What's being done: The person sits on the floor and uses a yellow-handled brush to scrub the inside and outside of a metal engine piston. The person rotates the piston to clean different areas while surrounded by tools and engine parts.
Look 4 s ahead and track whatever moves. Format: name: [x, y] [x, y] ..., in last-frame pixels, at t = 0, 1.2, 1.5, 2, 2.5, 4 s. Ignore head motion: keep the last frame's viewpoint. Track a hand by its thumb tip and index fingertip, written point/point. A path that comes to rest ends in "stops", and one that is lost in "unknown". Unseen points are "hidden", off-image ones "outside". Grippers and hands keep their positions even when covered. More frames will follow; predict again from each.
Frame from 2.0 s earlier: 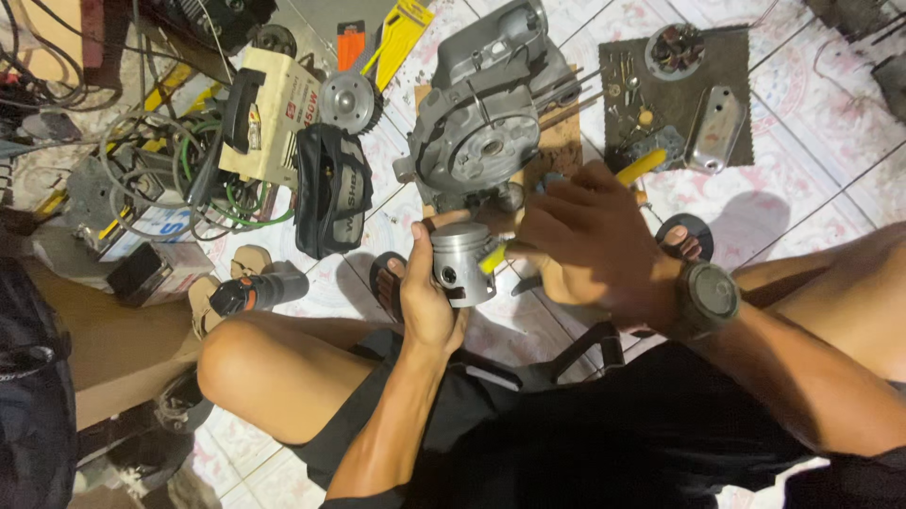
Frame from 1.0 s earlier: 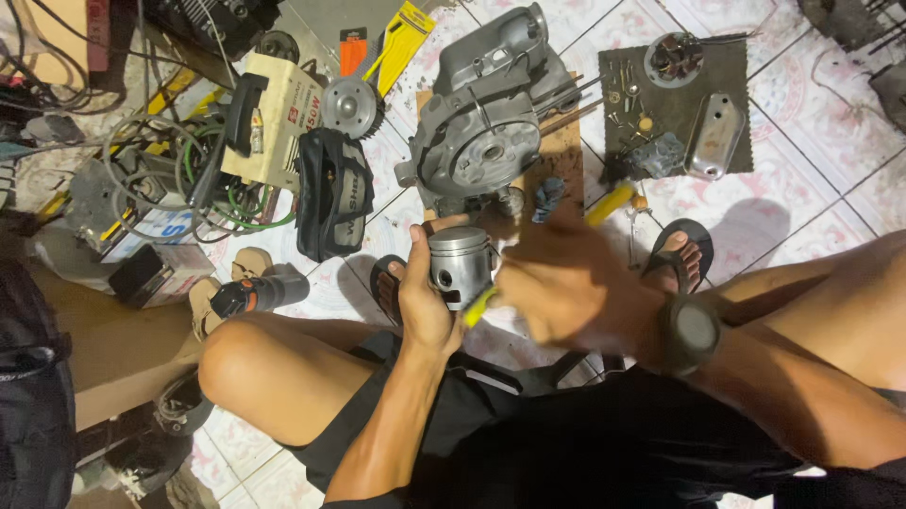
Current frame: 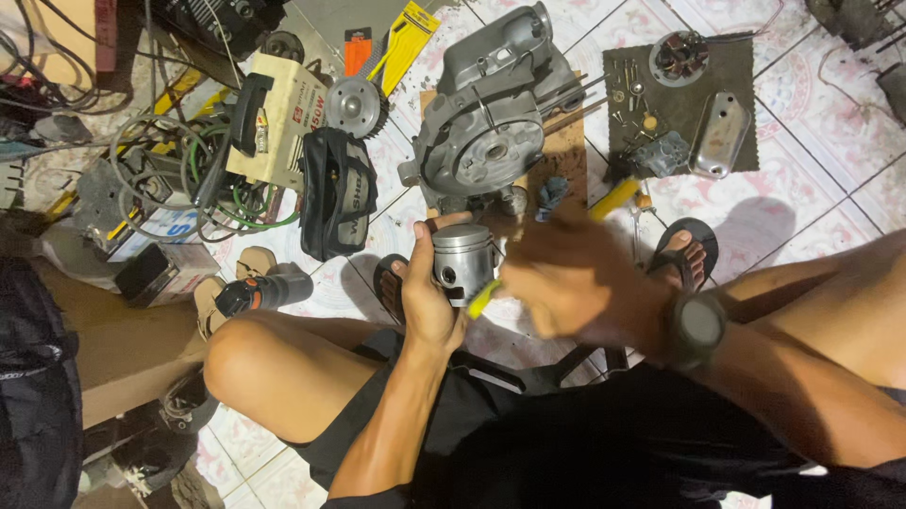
yellow-handled brush: [552, 247] [561, 234] [572, 215] [549, 255] [559, 234] [561, 230]
right hand: [503, 296]/[512, 272] [514, 269]/[521, 272] [526, 258]/[530, 261] [503, 298]/[513, 286] [511, 272]/[512, 271] [502, 275]/[513, 272]

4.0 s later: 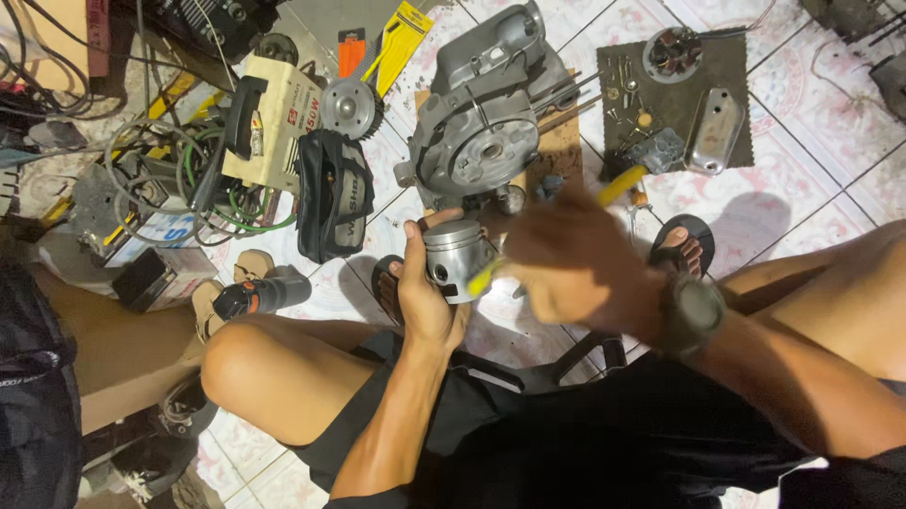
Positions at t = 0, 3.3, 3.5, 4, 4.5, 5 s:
yellow-handled brush: [558, 229] [549, 246] [564, 225] [574, 201] [565, 219] [554, 228]
left hand: [398, 229]/[462, 206] [415, 228]/[461, 217] [426, 232]/[469, 221] [418, 232]/[458, 215] stops
right hand: [499, 275]/[511, 272] [509, 256]/[534, 271] [524, 285]/[520, 257] [523, 252]/[533, 237] [497, 254]/[519, 254] [491, 262]/[524, 255]

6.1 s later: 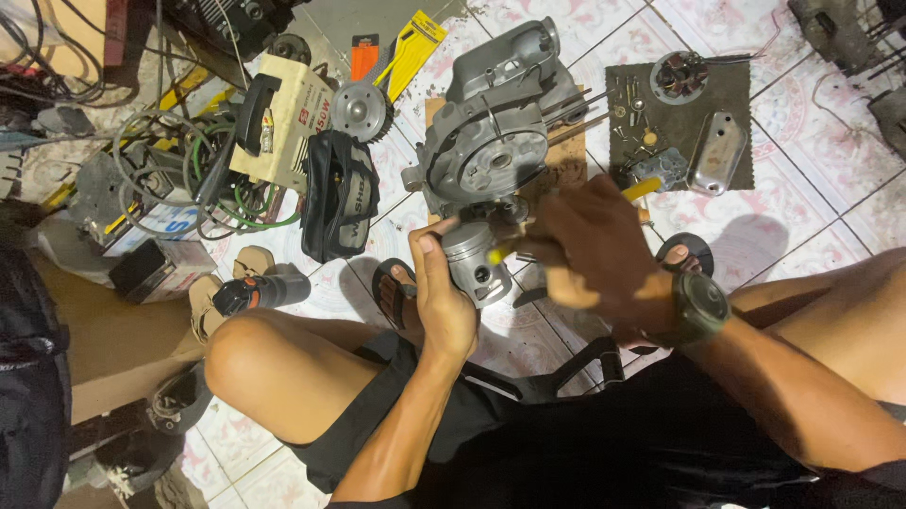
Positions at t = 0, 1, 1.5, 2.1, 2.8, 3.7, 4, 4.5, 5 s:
yellow-handled brush: [573, 221] [558, 233] [568, 226] [569, 227] [559, 234] [557, 236] [555, 238] [579, 216] [569, 221]
right hand: [519, 234]/[540, 243] [505, 253]/[529, 256] [509, 250]/[533, 249] [508, 255]/[531, 247] [492, 264]/[528, 259] [493, 266]/[521, 259] [498, 267]/[521, 259] [508, 234]/[535, 244] [512, 248]/[526, 252]

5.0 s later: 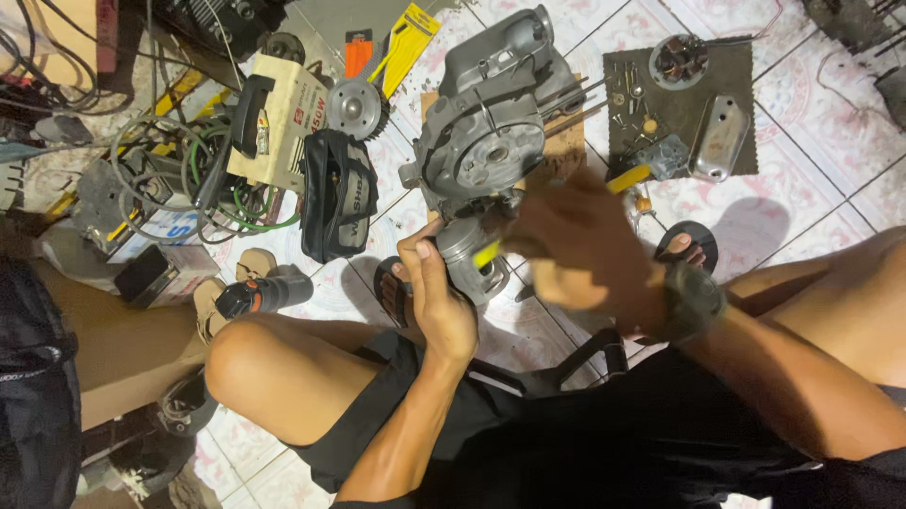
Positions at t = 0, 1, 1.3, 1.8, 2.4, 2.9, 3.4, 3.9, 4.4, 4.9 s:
metal engine piston: [471, 260] [466, 263] [460, 264] [456, 260] [456, 261] [448, 261] [448, 266] [460, 258] [465, 253] [471, 256]
yellow-handled brush: [562, 215] [565, 217] [561, 221] [555, 228] [554, 250] [548, 246] [568, 231] [570, 209] [564, 201] [564, 201]
left hand: [416, 245]/[444, 227] [408, 250]/[440, 230] [405, 250]/[435, 226] [400, 254]/[427, 229] [395, 250]/[429, 223] [387, 245]/[422, 220] [395, 234]/[441, 213] [417, 235]/[453, 205] [420, 229]/[453, 197] [424, 226]/[461, 205]
right hand: [504, 244]/[520, 247] [498, 245]/[530, 245] [502, 246]/[531, 246] [495, 256]/[529, 256] [493, 252]/[518, 257] [492, 240]/[516, 259] [525, 247]/[533, 247] [519, 237]/[540, 233] [508, 220]/[531, 226] [488, 232]/[515, 235]

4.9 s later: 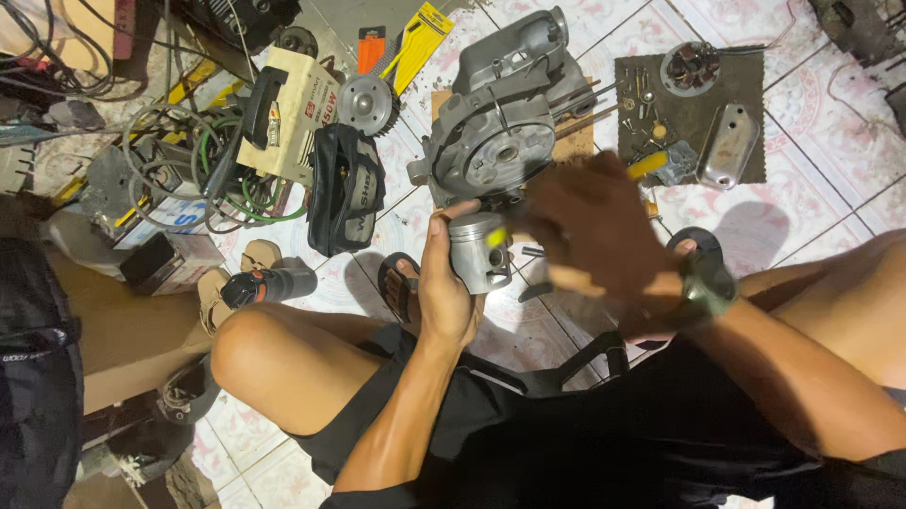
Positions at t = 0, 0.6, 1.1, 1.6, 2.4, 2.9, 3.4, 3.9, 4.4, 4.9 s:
metal engine piston: [480, 253] [479, 257] [479, 259] [482, 261] [464, 251] stops
yellow-handled brush: [578, 199] [583, 196] [577, 204] [560, 231] [545, 235] [550, 231] [563, 217] [567, 209] [556, 230] [550, 243]
left hand: [435, 220]/[471, 201] [434, 221]/[473, 207] [438, 222]/[478, 209] [440, 225]/[477, 212] [409, 223]/[461, 204] stops
right hand: [500, 228]/[527, 232] [508, 225]/[539, 231] [508, 236]/[532, 238] [497, 264]/[523, 254] [499, 247]/[516, 252] [498, 247]/[516, 250] [502, 248]/[529, 244] [496, 262]/[520, 253] [501, 266]/[524, 260] [497, 264]/[503, 264]

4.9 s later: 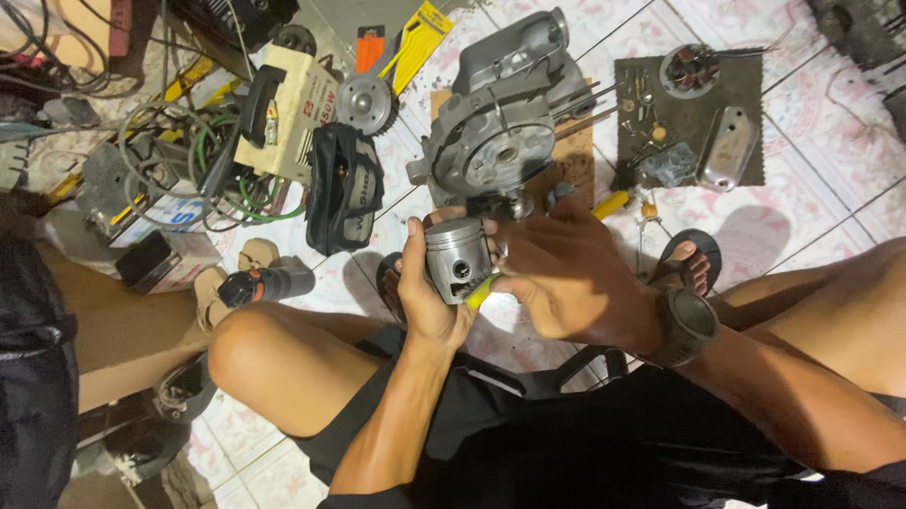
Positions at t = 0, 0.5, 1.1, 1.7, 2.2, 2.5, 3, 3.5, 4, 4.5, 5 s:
yellow-handled brush: [548, 249] [557, 228] [552, 232] [554, 240] [569, 219] [568, 221] [560, 236] [545, 260] [560, 234] [564, 221] [547, 250]
right hand: [495, 269]/[501, 269] [507, 258]/[529, 257] [497, 260]/[526, 259] [495, 257]/[522, 264] [504, 251]/[531, 251] [504, 260]/[525, 254] [508, 278]/[529, 279] [502, 254]/[535, 243] [508, 283]/[530, 266] [524, 294]/[508, 264] [490, 291]/[516, 285]

